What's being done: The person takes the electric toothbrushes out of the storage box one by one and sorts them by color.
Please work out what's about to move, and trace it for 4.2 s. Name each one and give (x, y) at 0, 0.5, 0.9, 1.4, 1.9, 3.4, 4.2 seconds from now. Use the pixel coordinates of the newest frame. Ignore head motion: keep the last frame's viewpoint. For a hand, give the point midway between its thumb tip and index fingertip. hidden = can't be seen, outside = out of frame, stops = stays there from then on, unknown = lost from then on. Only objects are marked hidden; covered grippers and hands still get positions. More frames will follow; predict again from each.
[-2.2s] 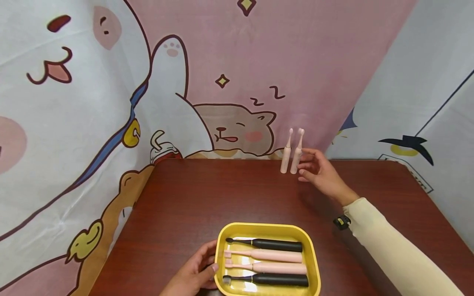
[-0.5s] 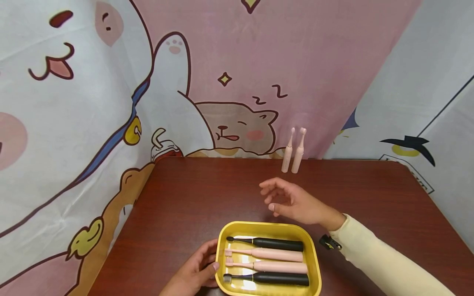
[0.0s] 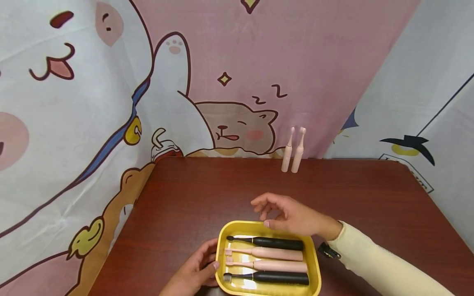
right hand: (263, 216) (261, 229) (260, 244) (263, 256) (264, 262) (265, 274) (271, 283)

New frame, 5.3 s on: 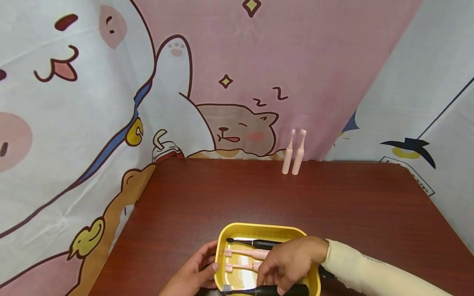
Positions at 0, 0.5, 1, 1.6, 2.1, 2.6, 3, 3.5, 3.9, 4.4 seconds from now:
black electric toothbrush: (267, 290) (268, 290) (267, 282) (266, 267) (268, 254) (275, 225) (295, 203) (313, 195) (323, 192) (332, 191)
right hand: (275, 294) (276, 294) (273, 282) (273, 269) (271, 256) (280, 229) (299, 206) (316, 197) (327, 193) (335, 192)

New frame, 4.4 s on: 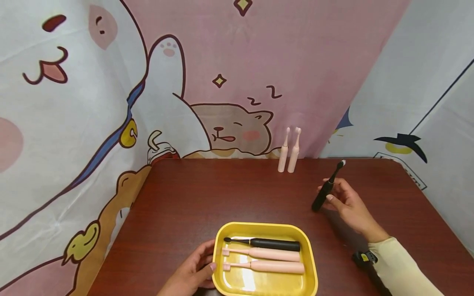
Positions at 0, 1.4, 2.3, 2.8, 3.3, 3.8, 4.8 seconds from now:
black electric toothbrush: (327, 188) (331, 187) (339, 187) stops
right hand: (330, 189) (335, 187) (342, 188) (348, 190) (358, 199) (344, 208) (270, 243)

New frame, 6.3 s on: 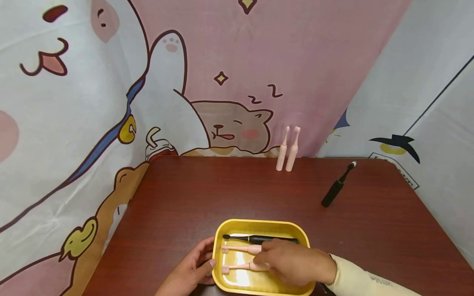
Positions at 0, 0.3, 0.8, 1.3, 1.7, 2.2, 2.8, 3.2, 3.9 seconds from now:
pink electric toothbrush: (262, 266) (262, 269) (262, 275) (261, 278) (262, 278) (262, 277) (263, 269) (262, 244) (281, 188)
right hand: (264, 274) (263, 275) (264, 284) (261, 285) (259, 285) (262, 282) (267, 269) (265, 245) (285, 190)

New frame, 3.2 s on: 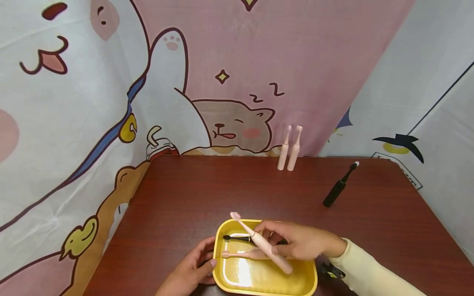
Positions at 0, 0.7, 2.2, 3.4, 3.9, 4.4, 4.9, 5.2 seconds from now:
pink electric toothbrush: (263, 244) (282, 187) (300, 162) (305, 154) stops
right hand: (267, 245) (287, 190) (307, 164) (315, 154) stops

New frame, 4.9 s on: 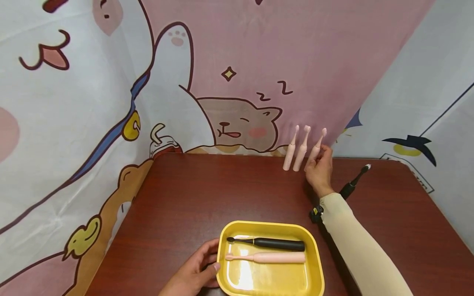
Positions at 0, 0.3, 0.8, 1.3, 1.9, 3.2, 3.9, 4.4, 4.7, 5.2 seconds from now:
right hand: (324, 153) (324, 153) (323, 154) (326, 154) (326, 159) (298, 174) (272, 212) (266, 233) (266, 239) (267, 244)

